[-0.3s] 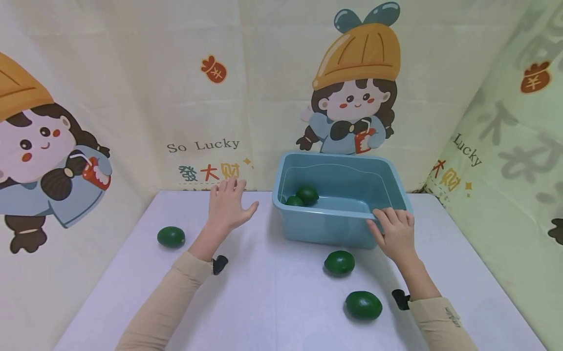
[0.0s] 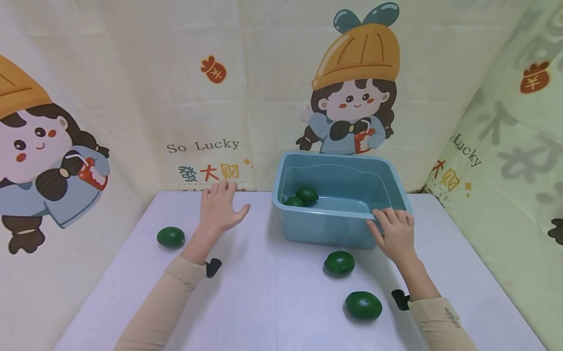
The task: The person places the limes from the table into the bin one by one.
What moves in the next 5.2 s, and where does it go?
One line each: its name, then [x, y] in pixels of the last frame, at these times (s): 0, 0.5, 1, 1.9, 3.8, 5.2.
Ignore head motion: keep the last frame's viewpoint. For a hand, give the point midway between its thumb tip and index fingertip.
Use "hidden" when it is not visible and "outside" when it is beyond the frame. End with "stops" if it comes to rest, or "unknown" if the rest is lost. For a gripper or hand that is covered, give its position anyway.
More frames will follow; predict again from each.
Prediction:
left hand: [240, 197] [224, 202] [210, 210] [184, 222] [158, 241] [164, 242]

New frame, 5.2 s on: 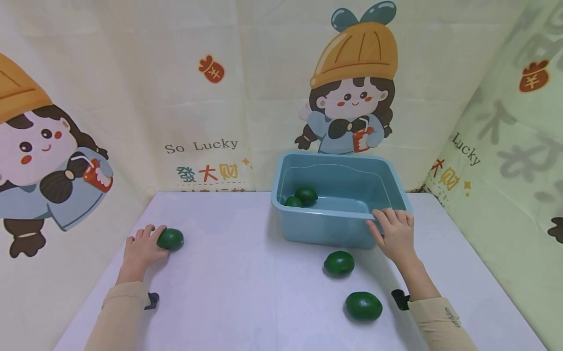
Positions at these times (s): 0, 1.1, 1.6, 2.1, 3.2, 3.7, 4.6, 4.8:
green lime: [171, 239] [175, 238] [175, 238] [179, 236] [191, 224] [197, 220] [205, 212] [208, 211]
left hand: [162, 242] [167, 241] [169, 241] [172, 240] [185, 227] [190, 223] [199, 215] [203, 214]

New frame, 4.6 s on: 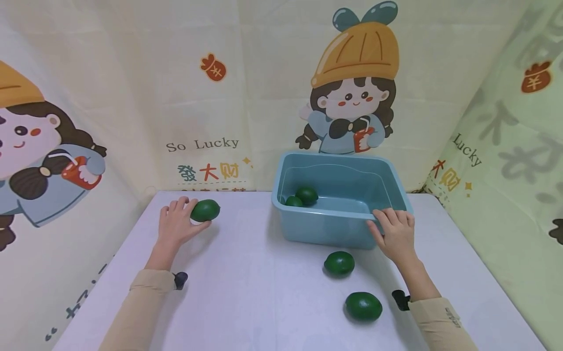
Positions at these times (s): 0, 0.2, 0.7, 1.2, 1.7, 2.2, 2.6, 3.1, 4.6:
green lime: [206, 211] [209, 209] [217, 205] [225, 199] [233, 194] [244, 190] [253, 185] [264, 180] [292, 185]
left hand: [200, 214] [203, 212] [212, 207] [220, 202] [228, 197] [239, 192] [248, 186] [259, 181] [289, 185]

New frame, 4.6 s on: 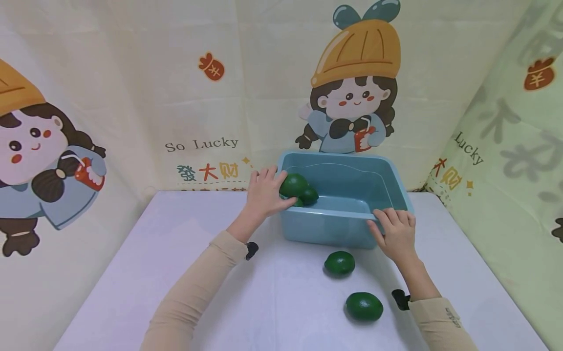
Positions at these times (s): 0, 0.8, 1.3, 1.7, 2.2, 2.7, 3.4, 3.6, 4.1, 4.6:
left hand: [290, 186] [298, 189] [300, 190] [300, 189] [303, 190] [308, 196] [313, 217] [316, 225] [321, 238] [330, 255]

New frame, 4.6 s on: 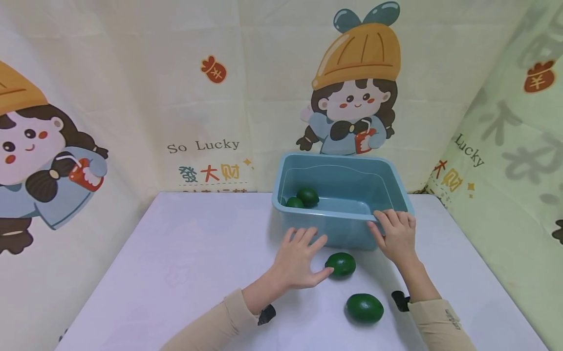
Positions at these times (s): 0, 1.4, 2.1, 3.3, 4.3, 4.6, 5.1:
left hand: [330, 257] [351, 298] [360, 308] [363, 315] stops

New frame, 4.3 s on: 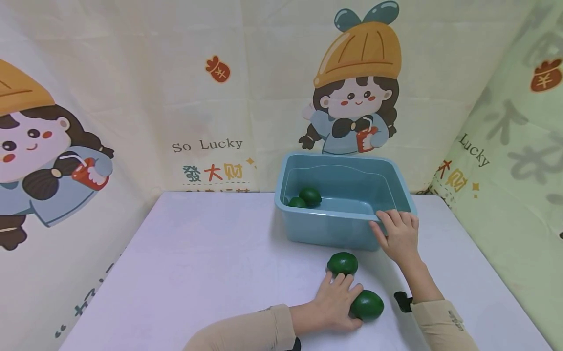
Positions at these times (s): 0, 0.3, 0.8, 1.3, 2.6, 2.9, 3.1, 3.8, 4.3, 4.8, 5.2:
green lime: [367, 305] [366, 305] [366, 304] [361, 297] [354, 279] [354, 274] [354, 272] [353, 258] [354, 247] [354, 236] [353, 222]
left hand: [362, 311] [362, 311] [364, 310] [360, 303] [352, 284] [352, 280] [351, 277] [350, 262] [350, 251] [351, 240] [350, 225]

